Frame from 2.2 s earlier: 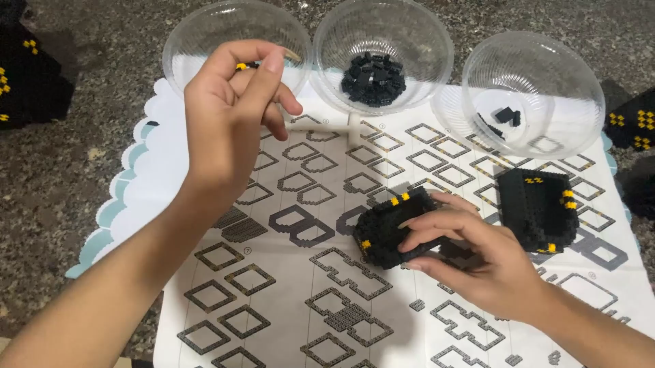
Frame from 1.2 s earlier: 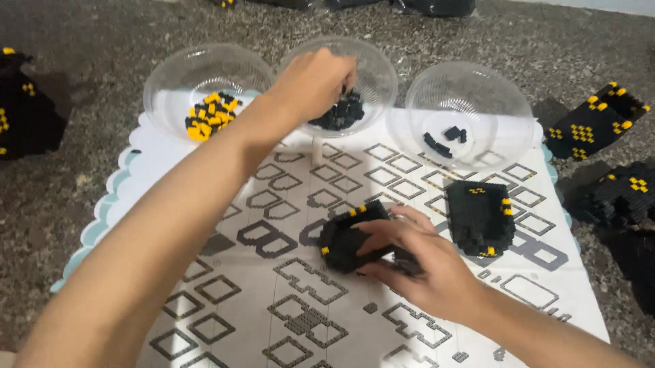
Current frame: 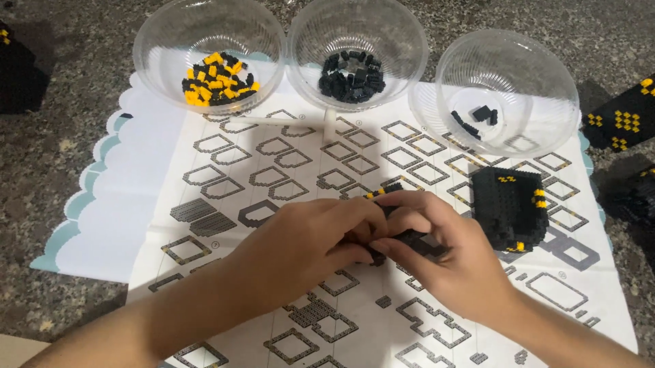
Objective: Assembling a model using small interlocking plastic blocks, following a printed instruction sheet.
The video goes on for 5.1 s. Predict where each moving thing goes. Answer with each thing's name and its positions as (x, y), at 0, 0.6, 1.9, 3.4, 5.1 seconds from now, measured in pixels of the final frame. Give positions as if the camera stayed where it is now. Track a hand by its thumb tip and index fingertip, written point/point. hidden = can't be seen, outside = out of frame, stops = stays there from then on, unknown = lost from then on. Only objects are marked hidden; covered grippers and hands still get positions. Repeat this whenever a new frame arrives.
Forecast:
black and yellow partly built block shell: (389, 223) (370, 224) (370, 231) (369, 237) (379, 225)
left hand: (365, 259)/(377, 235) (340, 198)/(347, 169) (338, 197)/(344, 173) (338, 198)/(344, 171) (241, 120)/(244, 135)
right hand: (382, 243)/(379, 204) (381, 240)/(363, 238) (376, 243)/(363, 248) (383, 228)/(368, 247) (449, 198)/(436, 190)

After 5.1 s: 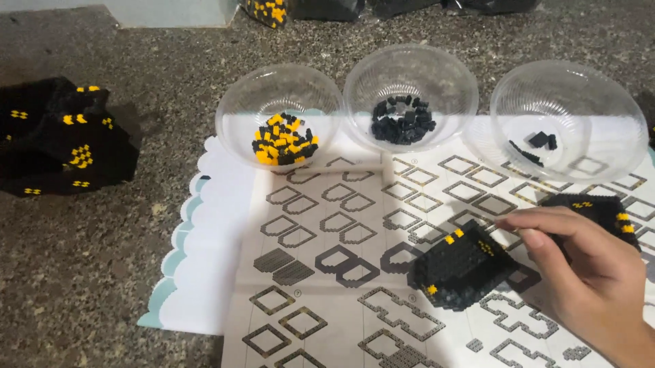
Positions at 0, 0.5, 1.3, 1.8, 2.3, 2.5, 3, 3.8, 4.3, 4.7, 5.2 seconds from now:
black and yellow partly built block shell: (462, 266) (462, 266) (480, 263) (450, 267) (450, 266) (450, 265) (450, 265) (449, 264) (451, 264) (449, 265) (456, 269)
right hand: (530, 233)/(514, 225) (527, 233)/(507, 225) (504, 266)/(486, 243) (474, 317)/(457, 261) (471, 314)/(456, 278) (470, 316)/(457, 282) (469, 314)/(457, 279) (470, 315)/(458, 272) (468, 315)/(458, 277) (469, 310)/(461, 299) (492, 171)/(488, 163)

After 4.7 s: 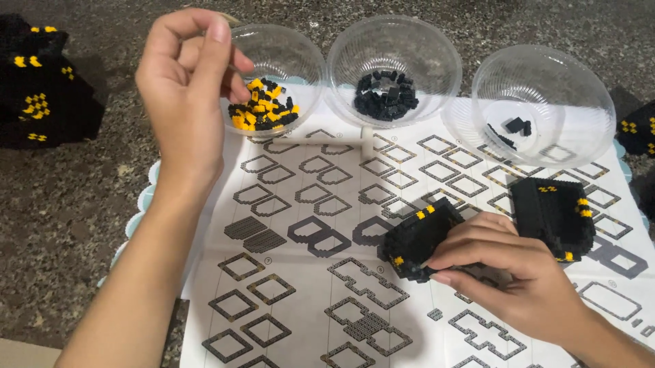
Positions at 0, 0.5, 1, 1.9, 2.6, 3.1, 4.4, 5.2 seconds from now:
black and yellow partly built block shell: (421, 239) (427, 243) (427, 243) (423, 252) (448, 269) stops
small white plastic hammer tool: (325, 141) (325, 141) (325, 141) (342, 141) (397, 185) (399, 190) (391, 205) (389, 215)
left hand: (219, 21)/(223, 28) (245, 38)/(243, 38) (250, 51)/(254, 50) (320, 143)/(320, 146) (369, 219)/(366, 194) (287, 171)/(320, 155) (285, 168)/(318, 156) (287, 164)/(317, 155)
right hand: (435, 281)/(428, 270) (469, 146)/(466, 139) (461, 85)/(441, 69) (399, 249)/(378, 214) (389, 172)/(381, 170) (414, 163)/(401, 165) (401, 179)/(386, 179) (401, 195)/(388, 192)

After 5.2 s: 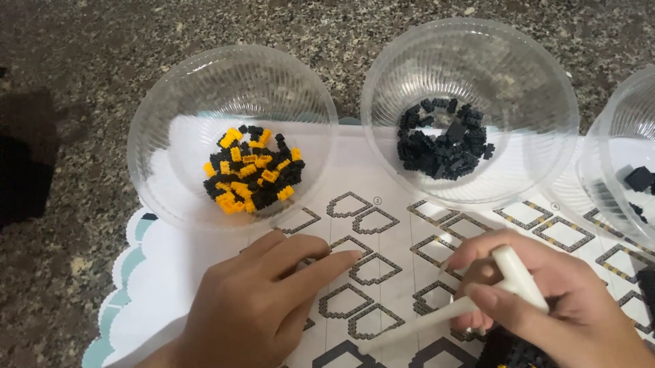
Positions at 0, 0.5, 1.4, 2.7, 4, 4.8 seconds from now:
small white plastic hammer tool: (450, 311) (448, 309) (471, 253) (465, 273) (457, 280) (472, 266)
left hand: (307, 270)/(353, 258) (307, 272)/(353, 256) (304, 269)/(350, 257) (307, 272)/(347, 258) (307, 271)/(342, 259) (318, 297)/(357, 299)
right hand: (470, 288)/(447, 276) (474, 295)/(446, 274) (504, 250)/(497, 248) (505, 254)/(492, 258) (496, 260)/(478, 266) (524, 257)/(501, 252)

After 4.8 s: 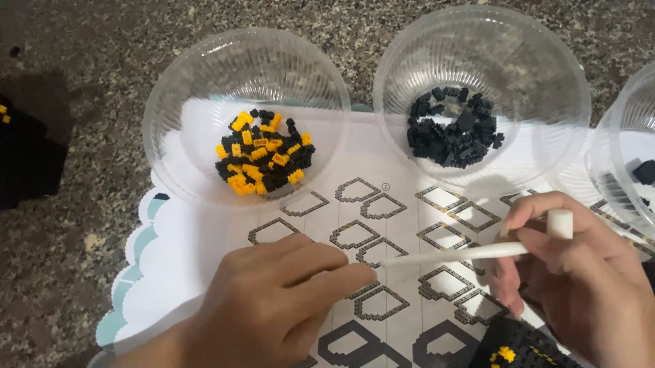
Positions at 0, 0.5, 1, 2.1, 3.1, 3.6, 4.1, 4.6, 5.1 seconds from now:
small white plastic hammer tool: (479, 252) (475, 251) (482, 286) stops
left hand: (330, 275)/(367, 278) (339, 284)/(370, 286) (340, 286)/(369, 285) (334, 286)/(366, 284) (335, 285)/(365, 285) (335, 290)/(367, 288) (343, 292)/(365, 292) (339, 289)/(356, 298) (339, 289)/(351, 303)
right hand: (531, 244)/(508, 239) (527, 237)/(506, 234) (531, 262)/(509, 263) (519, 264)/(498, 274) stops

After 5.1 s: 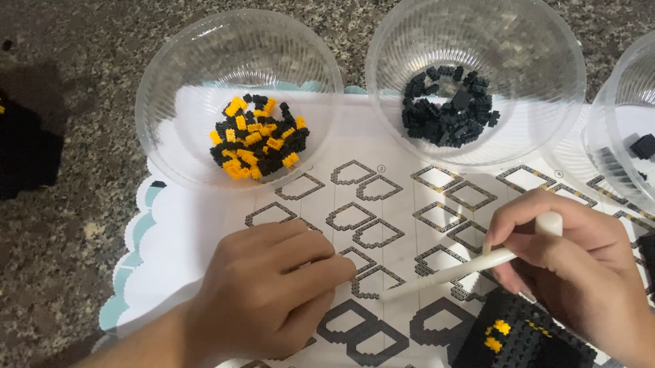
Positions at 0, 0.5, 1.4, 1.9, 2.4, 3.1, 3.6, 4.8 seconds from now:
black and yellow partly built block shell: (517, 331) (517, 331) (517, 331) (498, 344) (485, 316) (509, 324) (490, 326) (502, 339)
small white plastic hammer tool: (476, 265) (469, 251) (435, 258) (420, 266) (417, 271) (427, 252) (433, 248) (433, 234)
left hand: (332, 265)/(345, 279) (330, 253)/(352, 255) (362, 265)/(370, 245) (339, 261)/(354, 250) (358, 221)/(375, 197) (350, 229)/(370, 204) (355, 228)/(373, 213) (359, 230)/(366, 212)
right hand: (513, 237)/(495, 246) (501, 229)/(498, 237) (467, 248)/(433, 229) outside/(528, 322) (497, 340)/(479, 286) (524, 313)/(511, 267) (511, 323)/(502, 298) (540, 348)/(512, 318)

